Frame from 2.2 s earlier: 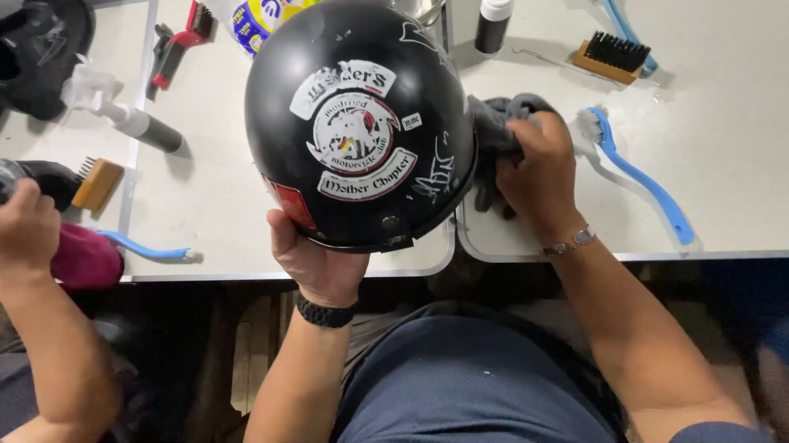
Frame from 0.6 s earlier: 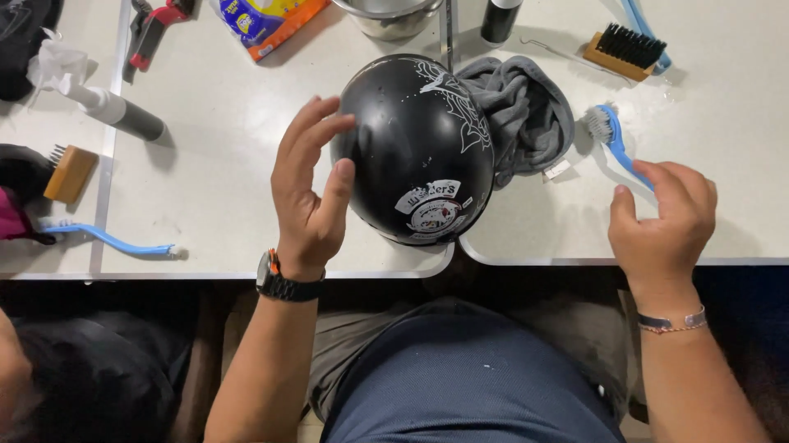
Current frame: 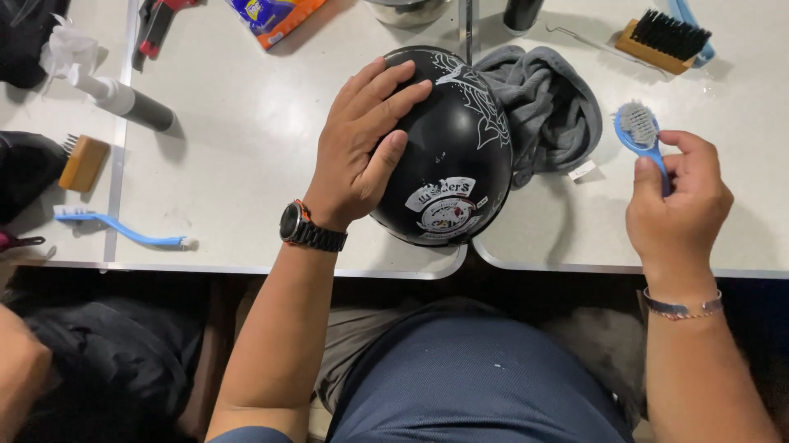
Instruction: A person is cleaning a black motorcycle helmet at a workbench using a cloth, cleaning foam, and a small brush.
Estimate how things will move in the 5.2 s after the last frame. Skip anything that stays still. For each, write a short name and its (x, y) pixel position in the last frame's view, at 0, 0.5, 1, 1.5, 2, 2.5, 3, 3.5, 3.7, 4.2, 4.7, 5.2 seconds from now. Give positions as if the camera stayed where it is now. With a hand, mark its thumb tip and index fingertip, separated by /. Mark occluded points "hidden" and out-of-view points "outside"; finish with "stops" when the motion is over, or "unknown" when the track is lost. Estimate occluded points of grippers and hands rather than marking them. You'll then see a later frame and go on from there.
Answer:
long blue brush with grey bristles: (660, 170) (499, 217) (510, 195) (624, 192) (631, 179) (638, 180) (655, 190) stops
left hand: (402, 132)/(426, 88) (392, 125)/(425, 88) (393, 127)/(425, 88) (396, 129)/(425, 88) (392, 221)/(350, 121) (340, 205)/(341, 175) (350, 204)/(347, 171) (358, 228)/(360, 194) (355, 202)/(352, 166) (349, 205)/(344, 171) (438, 227)/(390, 150) (412, 208)/(386, 148)
right hand: (648, 161)/(662, 141) (467, 206)/(474, 174) (474, 183)/(480, 148) (602, 178)/(616, 146) (630, 178)/(627, 144) (625, 183)/(635, 146) (595, 219)/(620, 237) (751, 137)/outside (595, 177)/(672, 189) (533, 238)/(563, 260) (541, 245)/(558, 259) (537, 248)/(553, 261)

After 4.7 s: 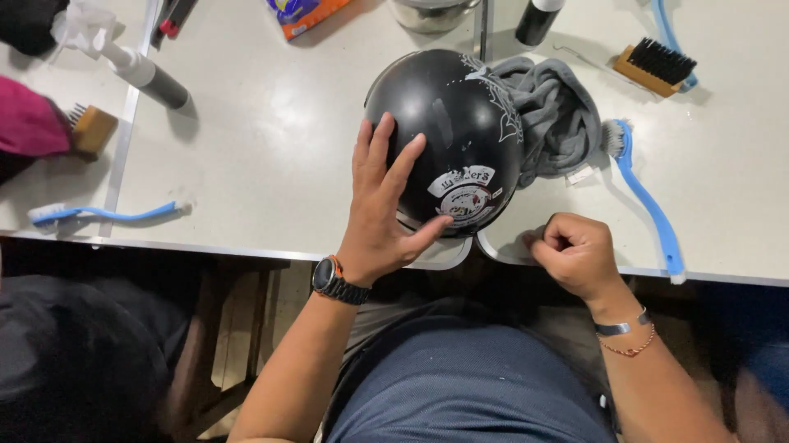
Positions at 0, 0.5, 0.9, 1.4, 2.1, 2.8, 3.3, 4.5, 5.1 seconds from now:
left hand: (454, 214)/(421, 136) (433, 194)/(415, 134) (435, 192)/(414, 135) (451, 198)/(415, 133) (442, 199)/(415, 133) (464, 230)/(415, 139) (446, 220)/(416, 139) (456, 220)/(419, 142) (456, 220)/(418, 143)
right hand: (541, 241)/(557, 254) (537, 244)/(553, 256) (535, 245)/(552, 258) (525, 243)/(545, 260) (520, 243)/(541, 259) (515, 241)/(540, 249) (462, 218)/(516, 145) (468, 219)/(518, 141) (471, 217)/(517, 142)

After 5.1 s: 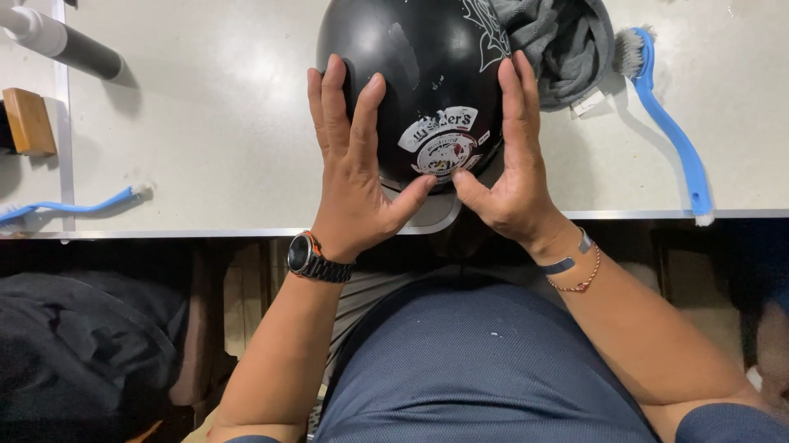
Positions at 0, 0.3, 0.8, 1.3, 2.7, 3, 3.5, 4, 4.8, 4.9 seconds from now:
black motorcycle helmet: (414, 81) (414, 81) (414, 82) (414, 82) (416, 77) (421, 73) (410, 78) (409, 59) (426, 62) (427, 64)
left hand: (438, 175)/(378, 84) (437, 175)/(380, 84) (439, 174)/(381, 85) (438, 175)/(382, 85) (436, 175)/(379, 84) (454, 159)/(381, 50) (424, 120)/(373, 33) (387, 63)/outside (390, 69)/outside (390, 70)/outside
right hand: (458, 169)/(506, 67) (456, 169)/(505, 70) (460, 168)/(507, 70) (453, 167)/(507, 68) (460, 139)/(507, 60) (443, 127)/(480, 38) (475, 91)/(477, 19) (426, 84)/outside (477, 65)/outside (493, 73)/outside

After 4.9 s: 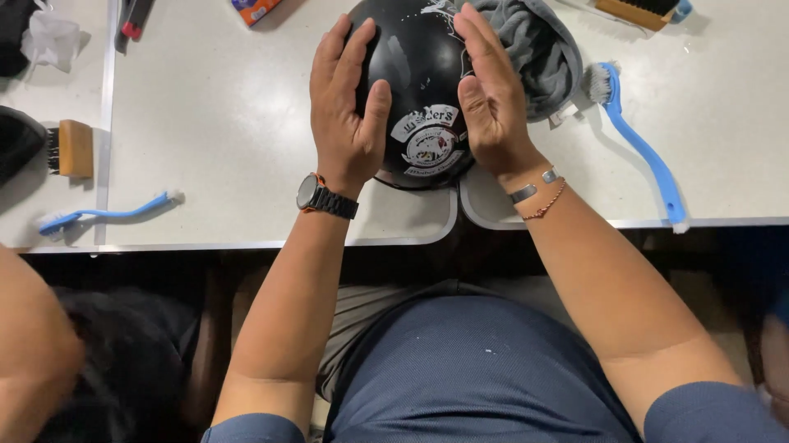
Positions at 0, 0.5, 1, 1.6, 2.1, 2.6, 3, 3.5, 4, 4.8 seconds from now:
left hand: (381, 82)/(369, 28) (365, 147)/(316, 86) (375, 201)/(351, 164) (372, 204)/(351, 168) (374, 201)/(353, 167) stops
right hand: (465, 80)/(458, 20) (483, 145)/(494, 91) (491, 201)/(480, 164) (396, 148)/(411, 64) (426, 219)/(458, 137) (384, 177)/(403, 91) (416, 213)/(428, 146) (411, 185)/(427, 114) (422, 198)/(427, 137) (439, 183)/(449, 121)

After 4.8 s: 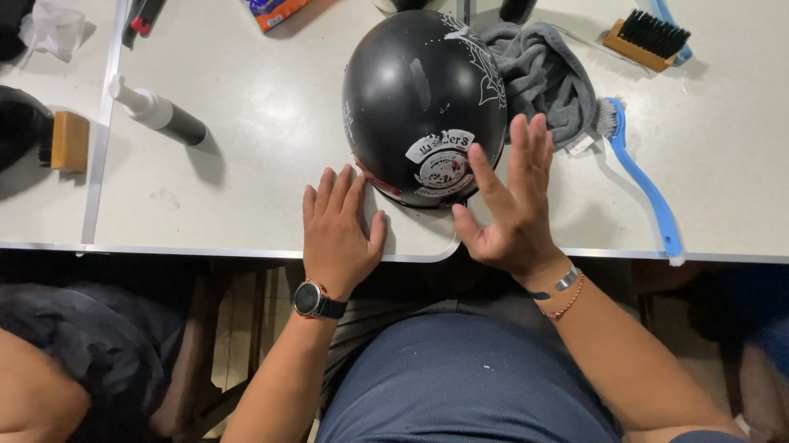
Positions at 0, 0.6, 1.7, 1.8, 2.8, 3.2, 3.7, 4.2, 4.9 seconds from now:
black motorcycle helmet: (425, 108) (425, 108) (424, 110) (428, 112) (412, 129) (407, 132) (409, 131) (411, 126) (429, 119)
left hand: (382, 214)/(362, 176) (384, 214)/(364, 176) (373, 107)/(357, 55) (386, 88)/(372, 41) (358, 96)/(362, 38) (340, 98)/(353, 38) (361, 91)/(371, 41) (361, 91)/(368, 41) (393, 91)/(375, 44)
right hand: (451, 205)/(467, 146) (464, 223)/(474, 172) (439, 209)/(471, 142) (441, 214)/(475, 153) (468, 206)/(509, 111) (470, 209)/(502, 120) (472, 203)/(504, 122) (478, 192)/(507, 120) (528, 156)/(532, 125)

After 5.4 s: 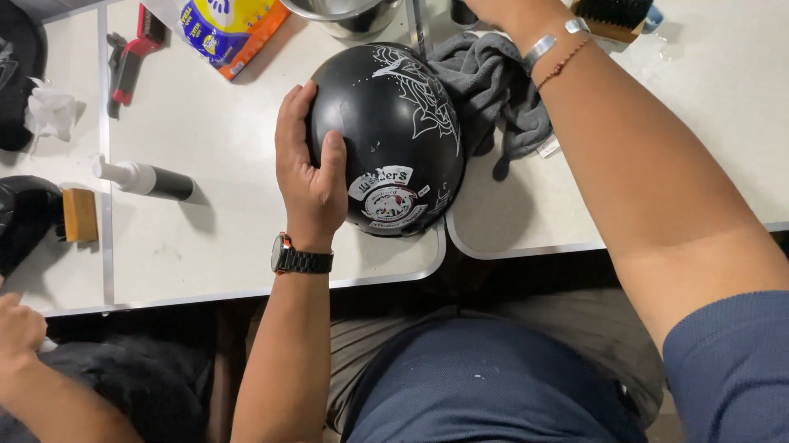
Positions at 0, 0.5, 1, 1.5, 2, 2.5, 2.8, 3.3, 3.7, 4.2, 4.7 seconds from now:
black motorcycle helmet: (386, 138) (388, 134) (390, 140) (392, 140) (413, 136) (422, 140) (423, 140) (393, 130) (354, 135) (355, 171) (355, 168)
black foam bottle with white pump: (502, 36) (541, 72) (505, 232) (507, 200) (545, 182) (554, 181) (554, 180) (585, 177) (561, 208) (545, 168) (452, 127)
left hand: (332, 132)/(310, 89) (334, 131)/(313, 87) (334, 131)/(313, 88) (294, 195)/(301, 175) (379, 213)/(390, 176) (414, 190)/(410, 163) (408, 192)/(411, 167) (390, 192)/(374, 153) (386, 225)/(367, 194) (357, 235)/(340, 191) (360, 239)/(336, 192)

